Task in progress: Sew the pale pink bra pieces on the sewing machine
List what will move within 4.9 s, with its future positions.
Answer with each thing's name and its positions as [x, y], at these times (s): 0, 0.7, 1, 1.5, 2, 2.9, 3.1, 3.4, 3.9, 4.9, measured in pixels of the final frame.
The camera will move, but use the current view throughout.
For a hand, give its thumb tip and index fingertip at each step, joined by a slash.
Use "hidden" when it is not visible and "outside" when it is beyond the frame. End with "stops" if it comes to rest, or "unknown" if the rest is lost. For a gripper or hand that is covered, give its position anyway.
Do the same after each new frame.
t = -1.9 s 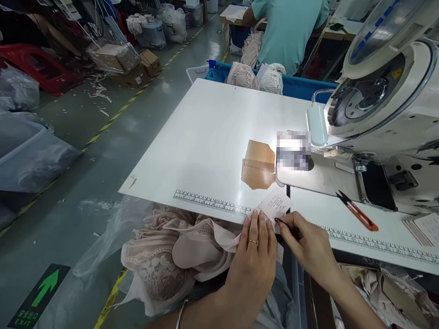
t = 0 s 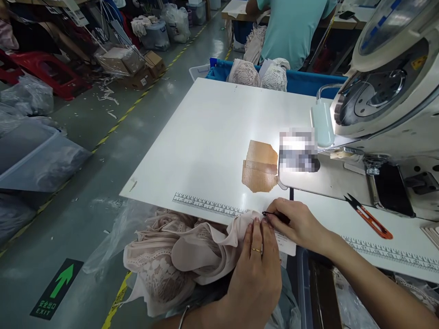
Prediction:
small black seam-picking tool: [271, 215] [271, 215] [273, 217] [272, 217] [273, 216] [277, 219] [276, 218] [281, 212] [307, 218] [287, 220]
pale pink hook-and-eye tab: [287, 245] [287, 244] [287, 244] [287, 246] [287, 244] [288, 246] [287, 246] [286, 239] [285, 225] [264, 200]
bundle of pale pink lace bra pieces: [190, 252] [190, 252] [190, 252] [189, 252] [189, 252] [188, 252] [188, 252] [188, 253] [181, 257] [181, 259]
left hand: [272, 250]/[270, 228] [273, 250]/[272, 227] [273, 249]/[272, 227] [273, 249]/[272, 227] [272, 251]/[272, 228] [270, 251]/[272, 229] [270, 251]/[272, 229] [265, 243]/[270, 224] [258, 226]/[255, 224] [269, 237]/[265, 220]
right hand: [270, 213]/[270, 220] [271, 213]/[272, 221] [271, 214]/[274, 223] [270, 215]/[273, 224] [272, 215]/[274, 222] [273, 216]/[280, 226] [273, 216]/[279, 226] [282, 211]/[287, 218] [307, 220]/[309, 224] [290, 223]/[290, 225]

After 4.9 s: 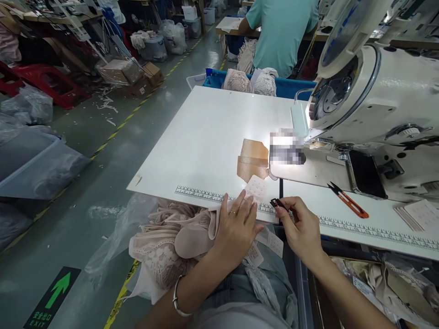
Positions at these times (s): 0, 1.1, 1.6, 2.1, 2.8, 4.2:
small black seam-picking tool: [276, 204] [264, 202] [264, 201] [263, 199] [295, 184] [335, 178]
pale pink hook-and-eye tab: [257, 189] [247, 191] [247, 191] [247, 191] [247, 191] [274, 249]
bundle of pale pink lace bra pieces: [184, 241] [190, 237] [189, 237] [189, 237] [188, 239] [177, 260]
left hand: [262, 221]/[258, 206] [257, 224]/[260, 206] [256, 225]/[260, 207] [257, 225]/[260, 207] [261, 224]/[260, 206] [273, 240]/[274, 242]
right hand: [278, 206]/[279, 208] [266, 203]/[267, 211] [266, 202]/[268, 211] [265, 201]/[267, 210] [297, 186]/[297, 192] [282, 237]/[282, 245]

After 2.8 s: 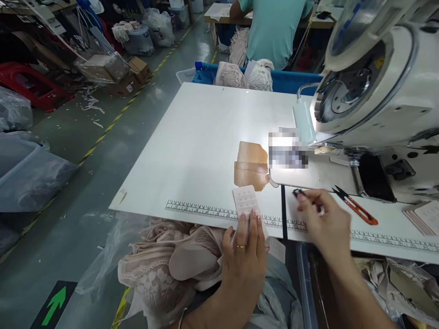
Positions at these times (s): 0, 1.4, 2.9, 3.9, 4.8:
small black seam-picking tool: [299, 194] [344, 181] stops
pale pink hook-and-eye tab: [246, 200] [280, 275] [280, 288] [276, 223] [273, 222]
bundle of pale pink lace bra pieces: [182, 263] [169, 295] [172, 289] [178, 275] [178, 273]
left hand: [262, 237]/[261, 218] [278, 266]/[280, 266] [262, 263]/[262, 270] [257, 245]/[262, 234] [256, 245]/[263, 238]
right hand: [301, 195]/[301, 200] [289, 261]/[289, 271] [295, 284]/[293, 294] [274, 238]/[267, 237] [273, 239]/[267, 238]

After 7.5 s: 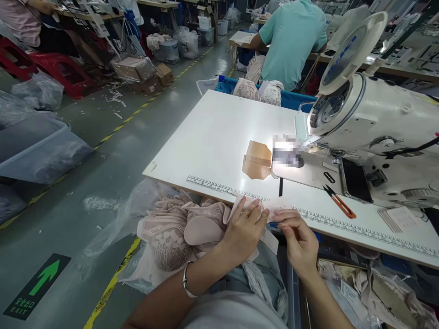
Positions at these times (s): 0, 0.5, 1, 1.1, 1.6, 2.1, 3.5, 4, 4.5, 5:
pale pink hook-and-eye tab: [278, 207] [281, 212] [281, 218] [283, 225] [283, 244] [297, 256] [306, 238] [286, 240] [286, 240] [285, 250]
left hand: [261, 219]/[268, 211] [260, 221]/[269, 213] [274, 230]/[269, 207] [273, 225]/[267, 204] [266, 225]/[270, 229] [272, 231]/[271, 238] [237, 194]/[231, 212] [275, 232]/[269, 237] [276, 234]/[271, 239] [272, 241]/[261, 250]
right hand: [285, 223]/[281, 228] [269, 262]/[272, 269] [277, 214]/[273, 209] [278, 219]/[273, 217] [275, 228]/[277, 233] [294, 223]/[292, 230] [300, 220]/[303, 236] [292, 216]/[291, 232] [288, 219]/[291, 236] [280, 216]/[275, 222]

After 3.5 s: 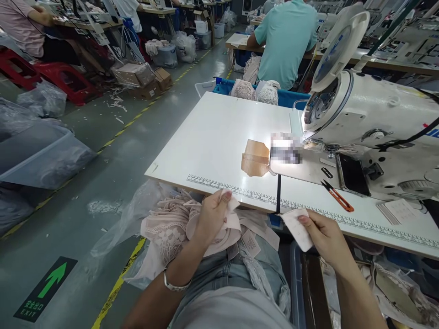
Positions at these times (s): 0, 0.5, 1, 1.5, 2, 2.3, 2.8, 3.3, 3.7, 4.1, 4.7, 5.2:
pale pink hook-and-eye tab: [299, 228] [280, 229] [280, 228] [278, 236] [276, 236] [274, 235] [268, 223] [272, 230] [303, 213] [415, 210] outside hidden
bundle of pale pink lace bra pieces: [189, 228] [192, 229] [193, 228] [193, 228] [193, 228] [192, 228] [193, 227] [192, 229] [195, 226] [200, 222] [208, 223] [196, 237]
left hand: [235, 190]/[230, 208] [273, 226]/[267, 232] [274, 228]/[270, 233] [270, 235]/[260, 244] [268, 238]/[256, 243] [268, 236]/[259, 244] [262, 224]/[258, 232] [261, 234]/[253, 241] [269, 225]/[261, 237] [269, 226]/[272, 228] [260, 213]/[259, 210] [184, 234]/[181, 212]
right hand: [297, 214]/[301, 229] [289, 210]/[288, 225] [285, 213]/[289, 230] [277, 209]/[272, 216] [279, 213]/[277, 219] [290, 195]/[289, 200] [287, 251]/[282, 250] [288, 202]/[285, 211] [313, 215]/[313, 221] [406, 212]/[399, 214] [270, 223]/[268, 228] [301, 228]/[300, 221]

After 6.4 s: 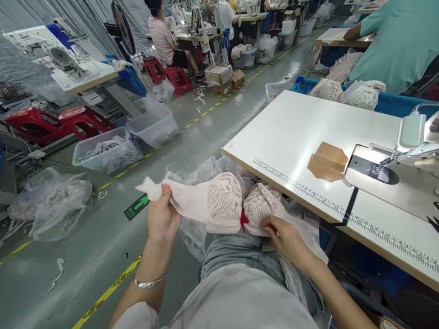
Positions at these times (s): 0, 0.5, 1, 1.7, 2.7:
bundle of pale pink lace bra pieces: [237, 205] [226, 198] [233, 201] stops
red fabric tie: [244, 219] [237, 217] [241, 220] [275, 226] [240, 218]
left hand: [166, 183]/[169, 185] [125, 166]/[122, 171] [159, 166]/[162, 172] [163, 179]/[163, 184] [167, 180]/[166, 186]
right hand: [267, 226]/[264, 231] [254, 224]/[248, 222] [239, 215]/[239, 221] [282, 212]/[282, 217] [246, 218]/[246, 224]

